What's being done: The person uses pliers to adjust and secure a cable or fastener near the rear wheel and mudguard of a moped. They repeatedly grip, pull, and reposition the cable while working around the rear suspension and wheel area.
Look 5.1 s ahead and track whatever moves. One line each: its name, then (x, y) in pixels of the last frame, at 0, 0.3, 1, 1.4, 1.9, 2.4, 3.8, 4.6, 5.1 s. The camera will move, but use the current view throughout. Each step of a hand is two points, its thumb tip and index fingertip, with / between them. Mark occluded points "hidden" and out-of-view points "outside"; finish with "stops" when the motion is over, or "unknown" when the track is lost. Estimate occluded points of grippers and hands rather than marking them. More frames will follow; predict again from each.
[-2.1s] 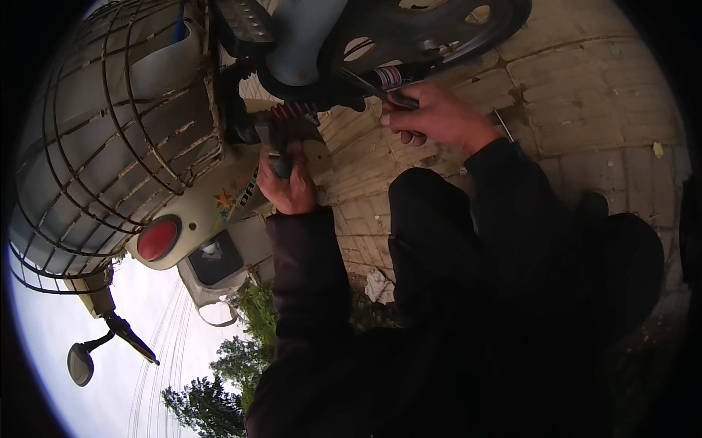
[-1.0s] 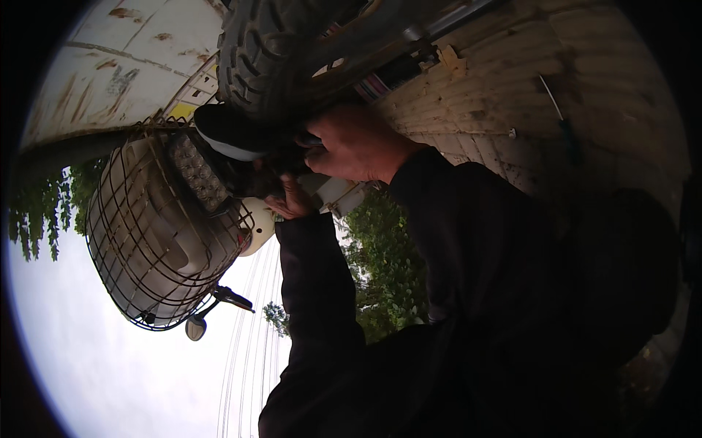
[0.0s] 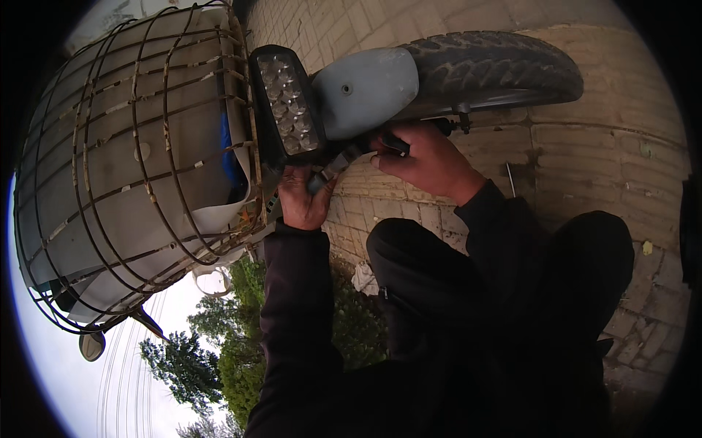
large teal-handled pliers: (327, 173) (350, 161) (324, 179) (316, 180) (288, 195) (260, 207) (256, 216) (271, 205) (270, 207)
small red-and-black-handled pliers: (389, 143) (410, 121) (362, 138) (346, 149) (406, 178) (404, 173) (406, 161) (404, 164) (382, 160)
left hand: (333, 171)/(316, 141) (336, 158)/(319, 119) (336, 160)/(298, 121) (322, 163)/(296, 136) (299, 180)/(281, 155) (280, 200)/(269, 180) (271, 197)/(258, 179) (288, 193)/(279, 174) (287, 199)/(275, 179)
right hand: (374, 162)/(381, 148) (397, 146)/(400, 131) (356, 153)/(362, 142) (350, 164)/(355, 157) (353, 169)/(351, 157) (344, 172)/(341, 177) (352, 162)/(346, 157) (350, 162)/(346, 154) (354, 161)/(347, 147)

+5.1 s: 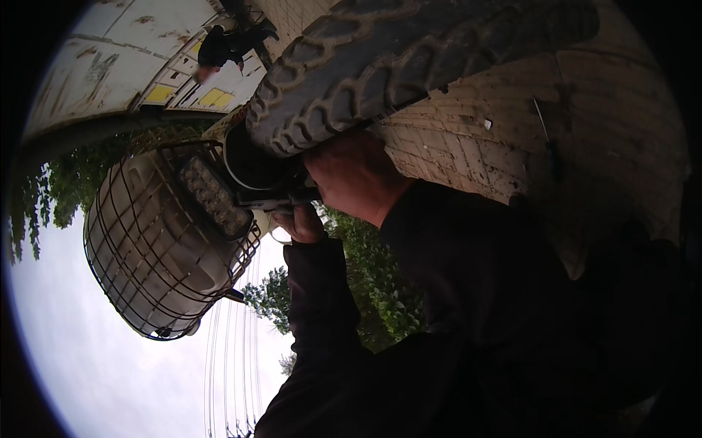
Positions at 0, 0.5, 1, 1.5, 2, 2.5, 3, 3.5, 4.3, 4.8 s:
large teal-handled pliers: (284, 200) (285, 196) (361, 310) (312, 213) (273, 147) (266, 173) (231, 173) (229, 169) (235, 162) (246, 152)
small red-and-black-handled pliers: (354, 149) (329, 154) (305, 159) hidden hidden hidden (388, 165) (388, 166) hidden hidden
left hand: (297, 189)/(282, 175) (292, 187)/(277, 171) (322, 234)/(314, 211) (269, 213)/(250, 195) (259, 168)/(231, 154) (259, 186)/(229, 172) (241, 185)/(227, 182) (241, 186)/(227, 182) (244, 180)/(230, 178) (246, 178)/(228, 176)
right hand: (320, 166)/(310, 155) (320, 170)/(311, 160) (320, 169)/(321, 156) (325, 161)/(328, 152) (326, 161)/(336, 147) (323, 167)/(318, 156) (316, 159)/(310, 151) (304, 161)/(297, 154) (306, 166)/(303, 160) (305, 167)/(307, 157)

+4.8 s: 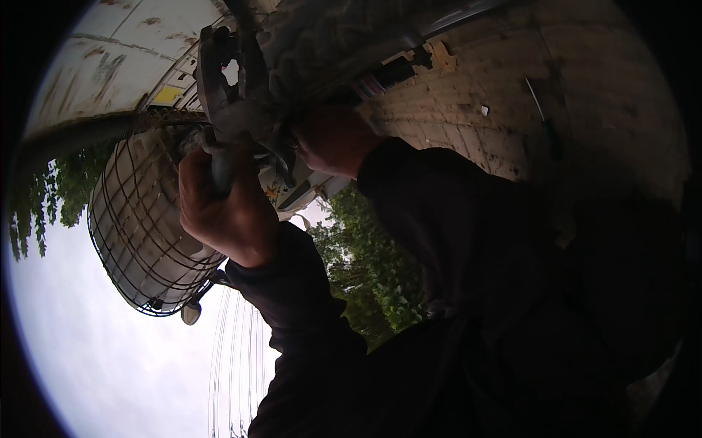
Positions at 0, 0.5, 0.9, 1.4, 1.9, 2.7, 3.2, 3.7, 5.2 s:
large teal-handled pliers: (239, 120) (368, 182) (332, 173) (301, 167) (284, 156) (285, 136) (279, 144) (283, 139) (281, 152)
left hand: (238, 144)/(222, 142) (333, 190)/(303, 160) (353, 203)/(358, 201) (316, 181)/(333, 177) (297, 166)/(323, 163) (295, 151)/(304, 145) (293, 157)/(287, 151) (294, 152)/(286, 149) (309, 172)/(283, 150)
right hand: (300, 147)/(303, 138) (314, 135)/(312, 121) (312, 125)/(325, 109) (307, 113)/(323, 114) (311, 109)/(324, 111) (310, 110)/(326, 111) (313, 109)/(327, 115) stops

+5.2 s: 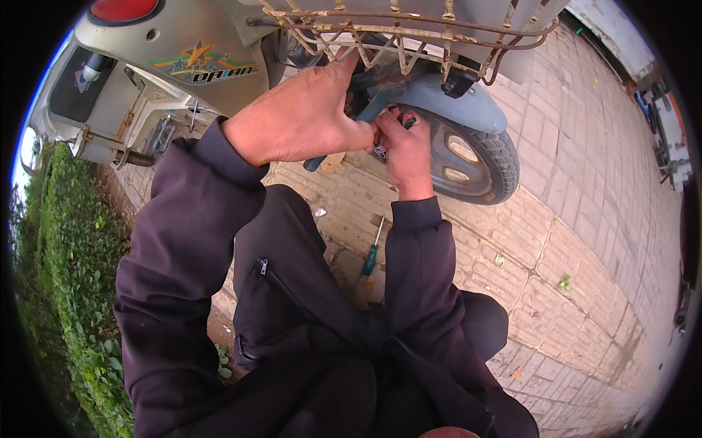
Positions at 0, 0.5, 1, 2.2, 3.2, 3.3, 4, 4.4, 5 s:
large teal-handled pliers: (374, 92) (374, 90) (375, 88) (371, 86) (388, 96) (390, 96) (390, 94) (374, 86) (380, 91)
left hand: (353, 127)/(349, 83) (357, 124)/(347, 91) (350, 124)/(340, 90) (342, 120)/(346, 81) (372, 134)/(355, 97) (376, 134)/(357, 97) (375, 131)/(358, 100) (353, 120)/(352, 85) (367, 126)/(358, 92)

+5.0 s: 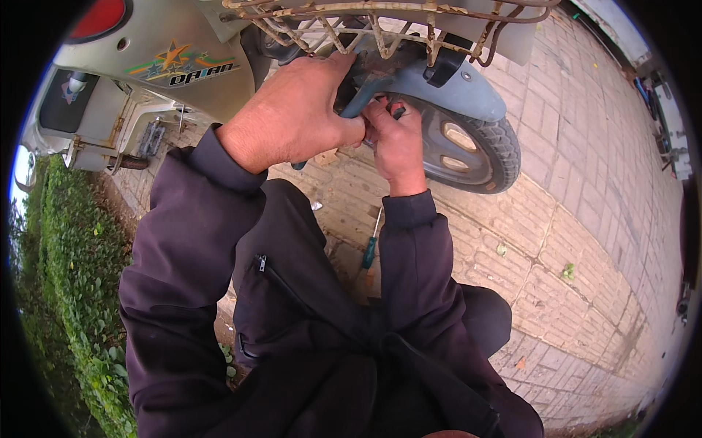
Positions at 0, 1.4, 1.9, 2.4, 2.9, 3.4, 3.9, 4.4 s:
large teal-handled pliers: (367, 79) (344, 88) (351, 91) (351, 87) (352, 90) (348, 92) (352, 93) (322, 104)
small red-and-black-handled pliers: (395, 111) (381, 115) (379, 109) (381, 110) (375, 110) (376, 108) (377, 106) (371, 107)
left hand: (355, 118)/(344, 82) (332, 129)/(336, 108) (345, 137)/(348, 100) (345, 133)/(347, 99) (350, 131)/(349, 97) (343, 137)/(343, 106) (346, 140)/(345, 102) (342, 135)/(331, 118)
right hand: (366, 100)/(365, 115) (377, 102)/(364, 109) (380, 100)/(361, 103) (384, 94)/(361, 104) (382, 100)/(361, 108) (394, 96)/(367, 102) (397, 95)/(372, 106) (379, 98)/(356, 103)

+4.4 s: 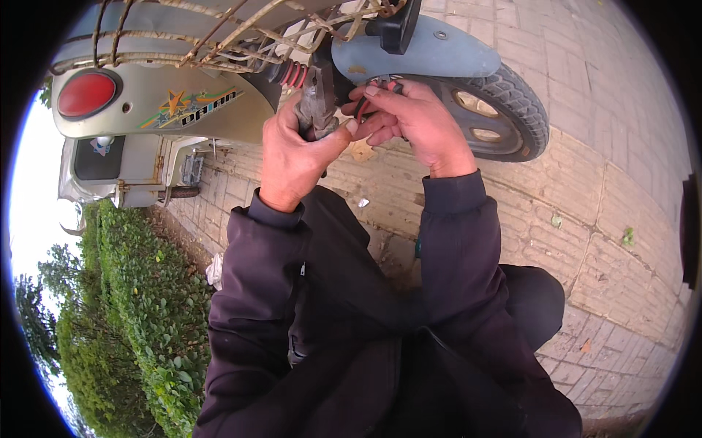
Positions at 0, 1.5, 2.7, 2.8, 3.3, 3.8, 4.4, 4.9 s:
large teal-handled pliers: (319, 107) (192, 109) (255, 94) (263, 92) (243, 95) (255, 92) (280, 87) (279, 85)
left hand: (346, 131)/(332, 118) (223, 113)/(203, 112) (283, 100)/(269, 114) (290, 100)/(275, 111) (274, 110)/(264, 114) (283, 100)/(269, 104) (308, 104)/(292, 96) (306, 104)/(289, 93)
right hand: (372, 86)/(356, 97) (340, 95)/(336, 90) (342, 102)/(338, 95) (341, 103)/(338, 95) (348, 104)/(345, 96) (354, 103)/(351, 95) (353, 100)/(350, 93) (342, 97)/(338, 86)

